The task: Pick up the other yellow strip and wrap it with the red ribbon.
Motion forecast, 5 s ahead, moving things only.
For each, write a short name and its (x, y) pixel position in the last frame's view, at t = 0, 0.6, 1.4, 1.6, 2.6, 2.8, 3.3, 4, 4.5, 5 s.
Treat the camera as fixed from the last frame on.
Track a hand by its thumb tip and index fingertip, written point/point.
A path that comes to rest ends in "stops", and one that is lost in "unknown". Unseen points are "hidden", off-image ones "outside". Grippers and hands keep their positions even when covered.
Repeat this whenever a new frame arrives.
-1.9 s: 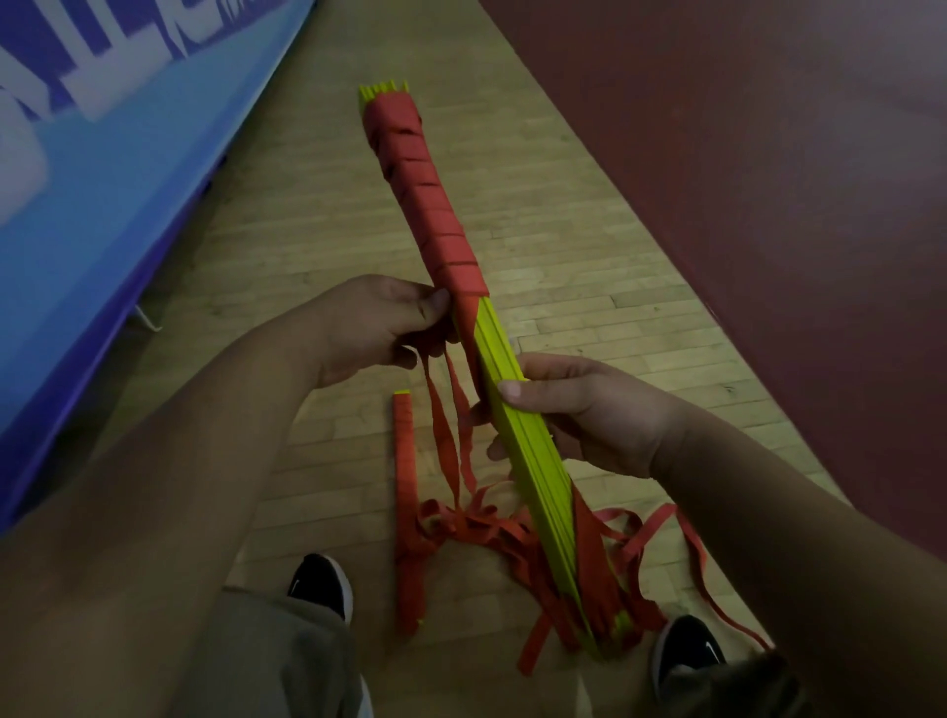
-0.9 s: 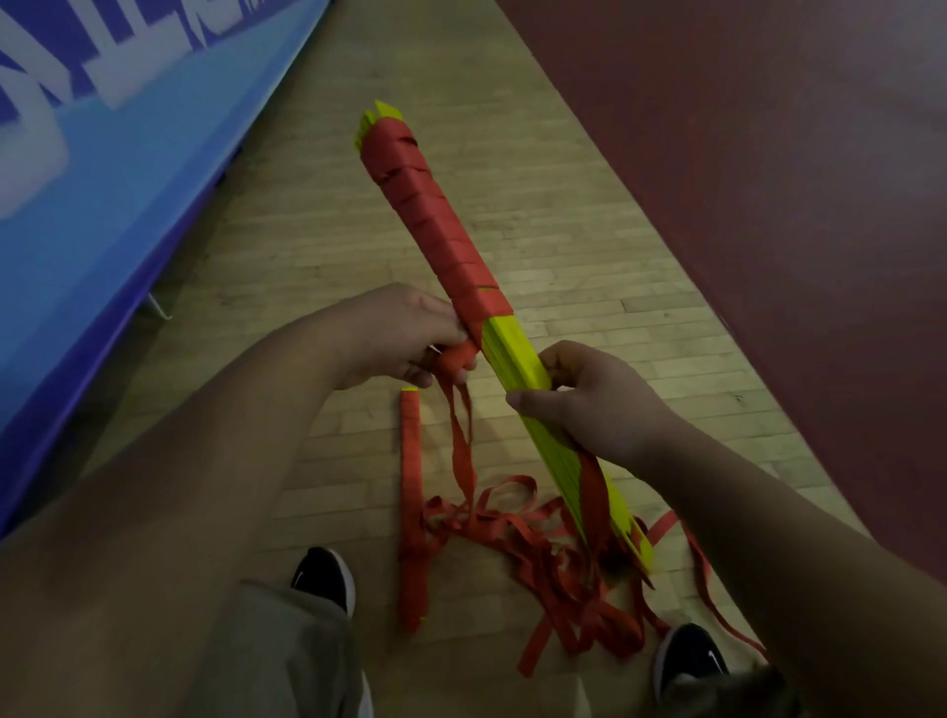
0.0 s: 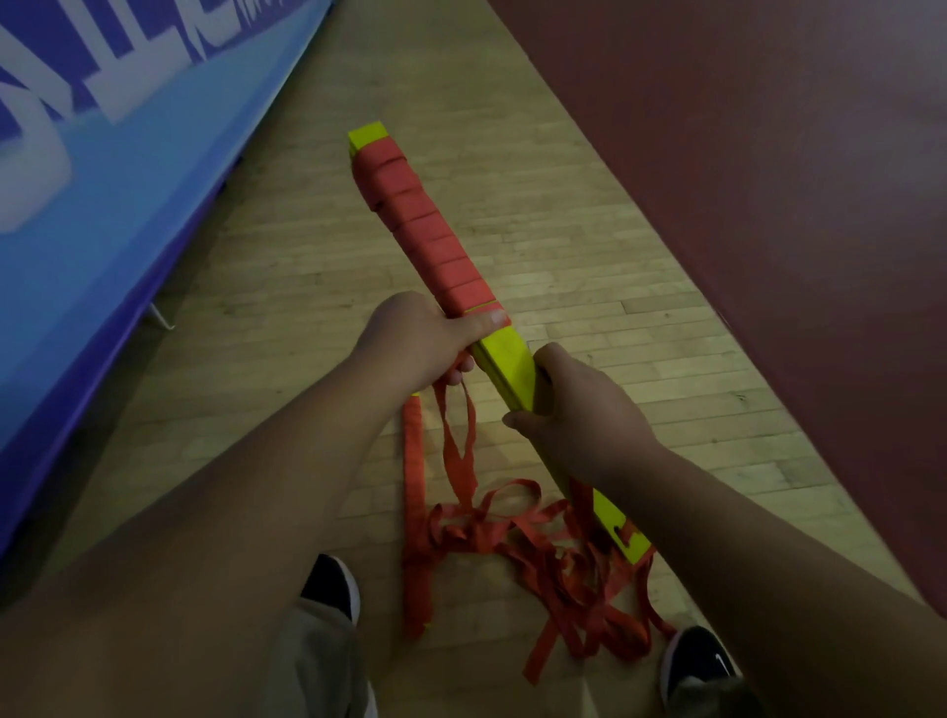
bundle of yellow strips: (500, 340) (504, 354) (489, 357) (490, 341) (485, 303) (490, 298) (506, 305) (508, 328) (510, 350) (515, 380)
long red ribbon: (456, 415) (456, 398) (437, 416) (445, 410) (463, 396) (475, 395) (470, 392) (468, 401) (477, 412) (483, 426)
left hand: (500, 307)/(475, 347) (477, 279)/(466, 323) (461, 316)/(459, 359) (466, 305)/(465, 348) (478, 288)/(481, 314) (472, 281)/(483, 303) (479, 280)/(492, 306) (476, 308)/(484, 337) (472, 309)/(487, 360) (504, 332)/(494, 363)
right hand: (503, 416)/(534, 378) (516, 409)/(494, 417) (513, 424)/(510, 417) (514, 412)/(510, 397) (504, 379)/(519, 378) (515, 369)/(512, 384) (514, 368)/(510, 377) (507, 379)/(536, 384) (508, 391)/(544, 390) (502, 420)/(538, 405)

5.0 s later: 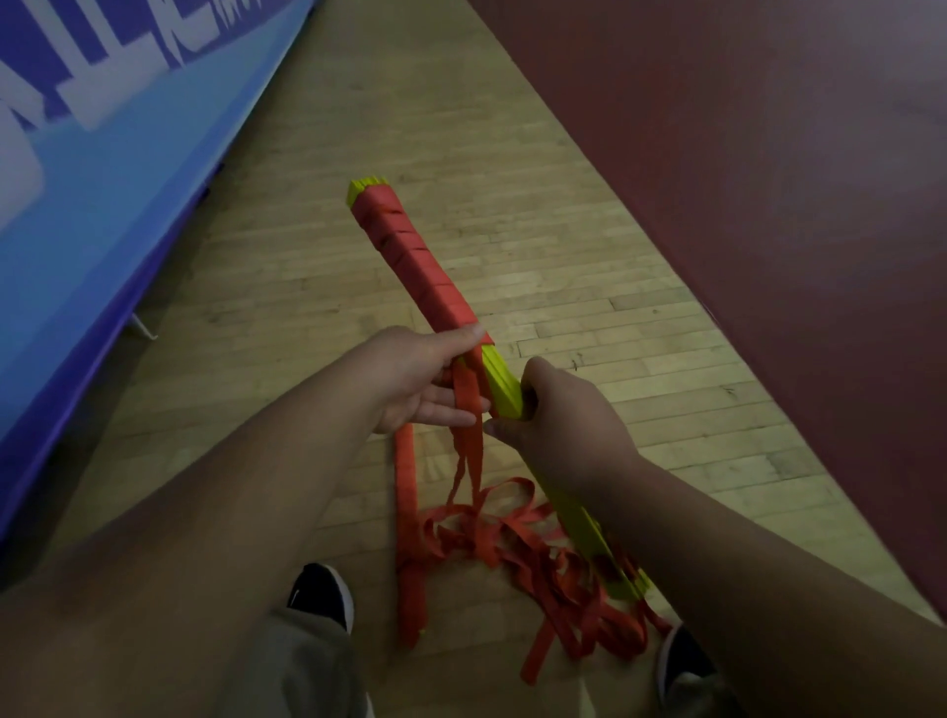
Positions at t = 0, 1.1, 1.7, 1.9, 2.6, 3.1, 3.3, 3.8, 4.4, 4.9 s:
bundle of yellow strips: (500, 382) (488, 338) (494, 325) (491, 305) (500, 295) (497, 293) (493, 294) (475, 298) (468, 314) (469, 306)
long red ribbon: (469, 429) (460, 418) (432, 412) (429, 406) (431, 400) (448, 401) (454, 401) (444, 416) (456, 417) (453, 408)
left hand: (487, 334)/(479, 365) (452, 306)/(476, 328) (454, 294)/(468, 321) (452, 281)/(470, 312) (438, 305)/(469, 307) (458, 308)/(467, 320) (458, 306)/(462, 309) (508, 311)/(483, 335) (471, 329)/(475, 336) (437, 329)/(472, 320)
right hand: (488, 423)/(524, 407) (499, 403)/(477, 400) (500, 390)/(482, 360) (500, 389)/(482, 353) (504, 377)/(481, 351) (498, 373)/(485, 349) (493, 374)/(483, 350) (494, 390)/(512, 371) (512, 383)/(498, 390) (523, 412)/(496, 401)

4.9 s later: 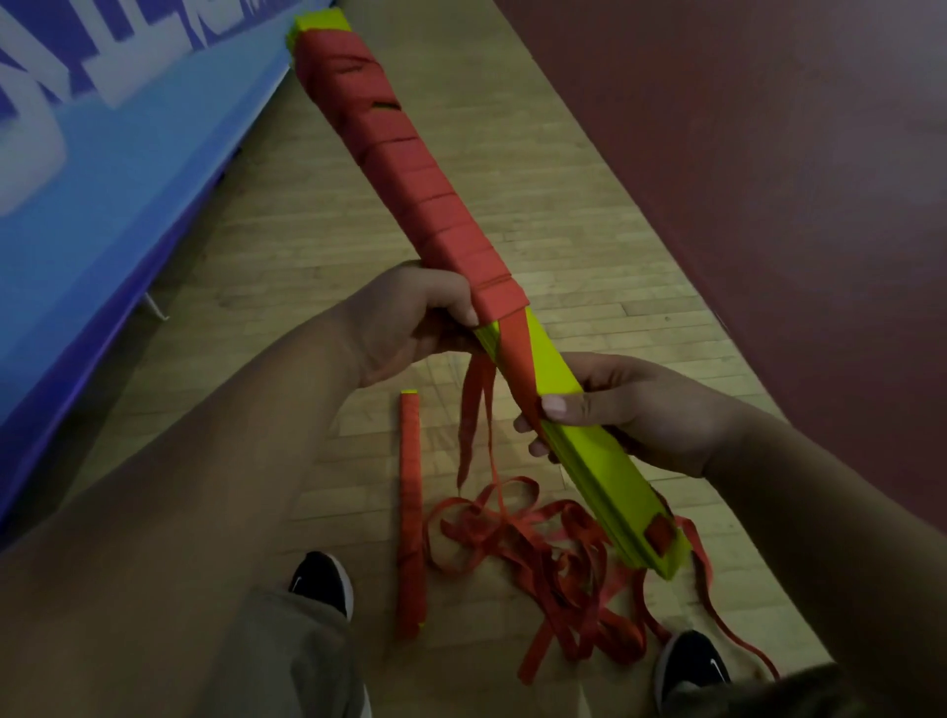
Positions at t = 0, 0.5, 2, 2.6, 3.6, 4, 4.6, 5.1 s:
bundle of yellow strips: (499, 301) (521, 280) (503, 281) (519, 299) (522, 289) (513, 294) (515, 291) (518, 302)
long red ribbon: (476, 403) (469, 392) (469, 391) (492, 395) (462, 393) (448, 401) (451, 402) (463, 408)
left hand: (467, 322)/(498, 315) (482, 298)/(496, 319) (508, 304)/(497, 311) (496, 313)/(509, 310) (490, 304)/(503, 311) (490, 346)/(487, 330) (498, 325)/(497, 331) (503, 348)/(497, 340)
right hand: (549, 410)/(521, 398) (548, 376)/(522, 361) (518, 383)/(533, 364) (539, 399)/(507, 411) (535, 408)/(511, 388) (530, 413)/(508, 392) (522, 402)/(511, 388) (506, 408)/(541, 400)

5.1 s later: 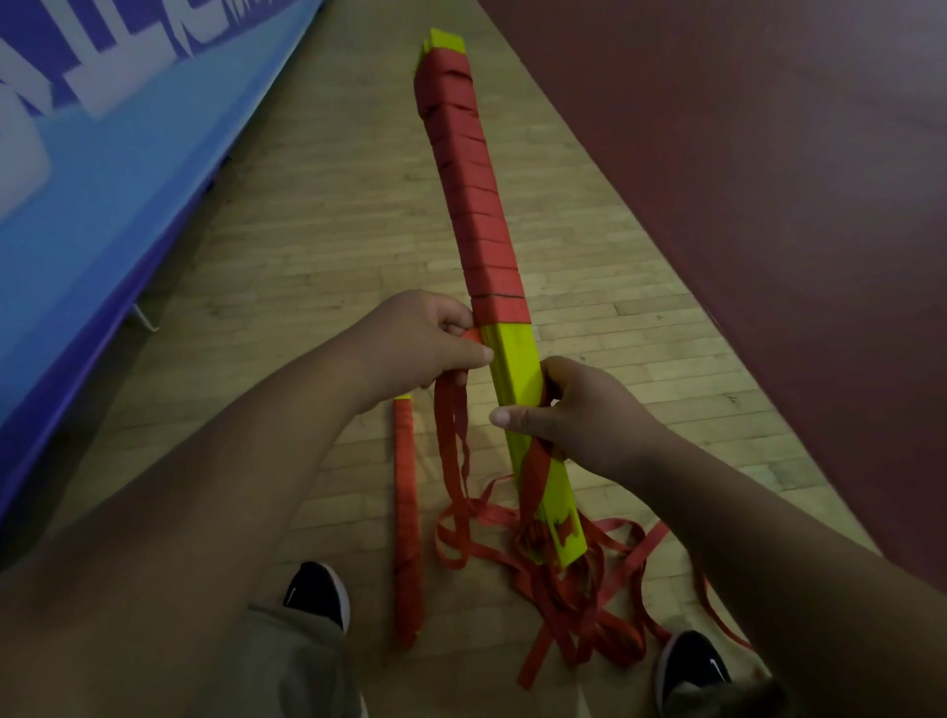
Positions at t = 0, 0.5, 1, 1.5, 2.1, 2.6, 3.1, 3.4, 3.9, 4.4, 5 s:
bundle of yellow strips: (502, 306) (498, 305) (495, 289) (481, 269) (486, 275) (490, 289) (482, 276) (483, 275) (484, 293) (486, 285) (469, 254)
long red ribbon: (450, 415) (455, 417) (463, 408) (458, 392) (450, 389) (446, 398) (436, 407) (430, 410) (434, 411) (460, 403) (458, 385)
left hand: (488, 353)/(483, 345) (497, 347)/(490, 341) (492, 320)/(488, 325) (466, 291)/(490, 294) (459, 298)/(478, 303) (456, 317)/(471, 332) (455, 347)/(464, 340) (455, 342)/(461, 337) (501, 328)/(471, 342) (489, 322)/(479, 326) (474, 310)/(479, 299)
right hand: (492, 414)/(528, 404) (485, 412)/(523, 394) (487, 400)/(523, 376) (533, 376)/(502, 403) (530, 375)/(505, 401) (529, 377)/(496, 377) (521, 382)/(501, 371) (518, 377)/(503, 371) (493, 386)/(503, 387) (506, 373)/(513, 386) (528, 378)/(492, 390)

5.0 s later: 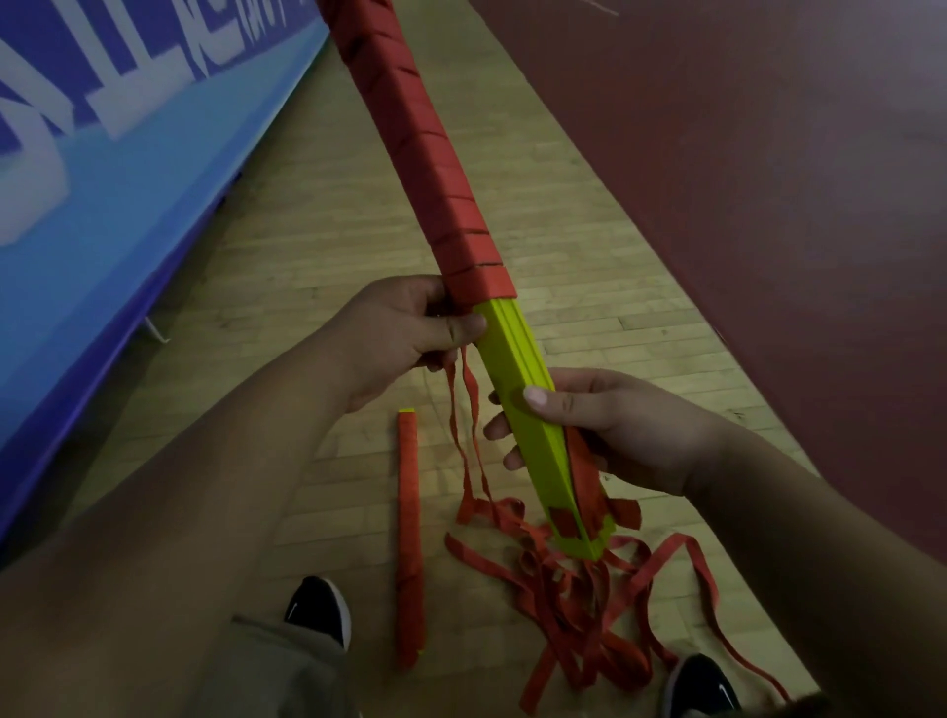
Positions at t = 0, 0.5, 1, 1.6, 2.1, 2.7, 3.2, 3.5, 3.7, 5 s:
bundle of yellow strips: (473, 274) (463, 280) (446, 283) (473, 290) (483, 284) (495, 291) (505, 286) (502, 285) (506, 284) (514, 268)
long red ribbon: (462, 403) (444, 414) (443, 414) (461, 420) (456, 418) (436, 424) (427, 416) (440, 416) (432, 411) (491, 410)
left hand: (479, 328)/(484, 317) (474, 340)/(470, 334) (476, 325)/(468, 332) (489, 341)/(488, 330) (493, 322)/(492, 320) (470, 362)/(481, 339) (485, 330)/(503, 314) (471, 357)/(481, 334) (475, 346)/(482, 331) (517, 313)/(518, 315)
right hand: (531, 397)/(496, 407) (518, 408)/(502, 397) (490, 413)/(487, 406) (513, 416)/(492, 387) (516, 409)/(487, 378) (522, 407)/(486, 379) (521, 409)/(480, 385) (517, 406)/(490, 370) (517, 393)/(499, 357) (523, 401)/(505, 388)

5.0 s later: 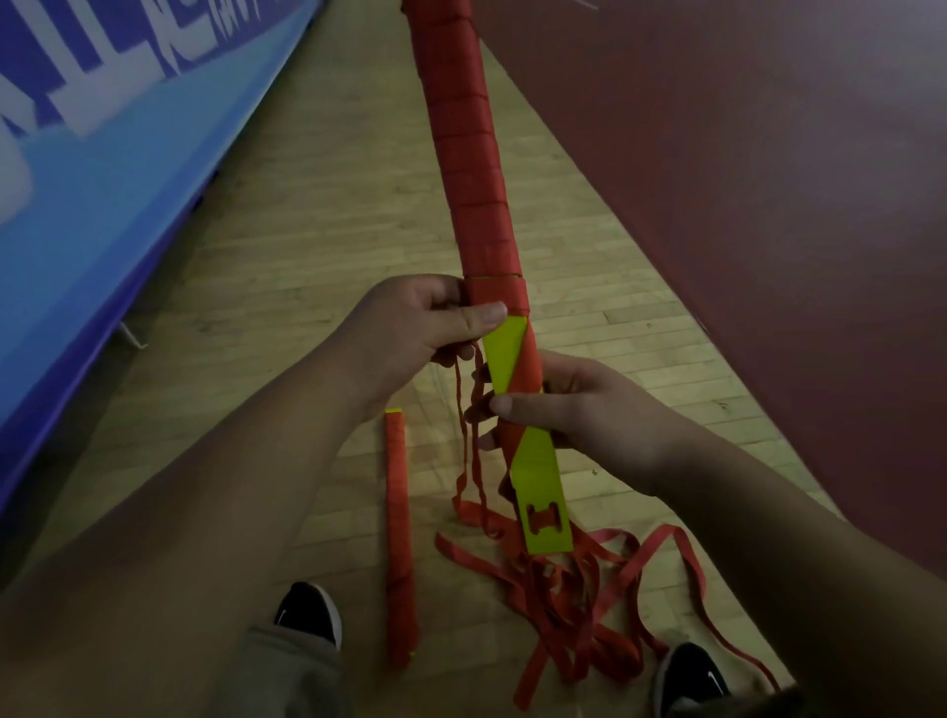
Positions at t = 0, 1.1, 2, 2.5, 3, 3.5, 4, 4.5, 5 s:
bundle of yellow strips: (490, 266) (462, 262) (469, 261) (456, 263) (474, 271) (469, 269) (453, 276) (468, 292) (474, 286)
long red ribbon: (471, 412) (450, 420) (443, 416) (458, 423) (442, 423) (443, 436) (445, 445) (440, 434) (440, 431)
left hand: (494, 312)/(496, 314) (509, 318)/(488, 352) (476, 289)/(476, 332) (473, 316)/(469, 347) (475, 295)/(468, 353) (480, 378)/(492, 347) (503, 370)/(488, 376) (500, 349)/(483, 373) (497, 323)/(484, 358)
right hand: (502, 402)/(485, 388) (480, 422)/(485, 400) (510, 428)/(493, 406) (501, 436)/(499, 417) (486, 420)/(505, 398) (487, 420)/(512, 387) (480, 438)/(522, 401) (500, 456)/(483, 446) (500, 456)/(472, 432)

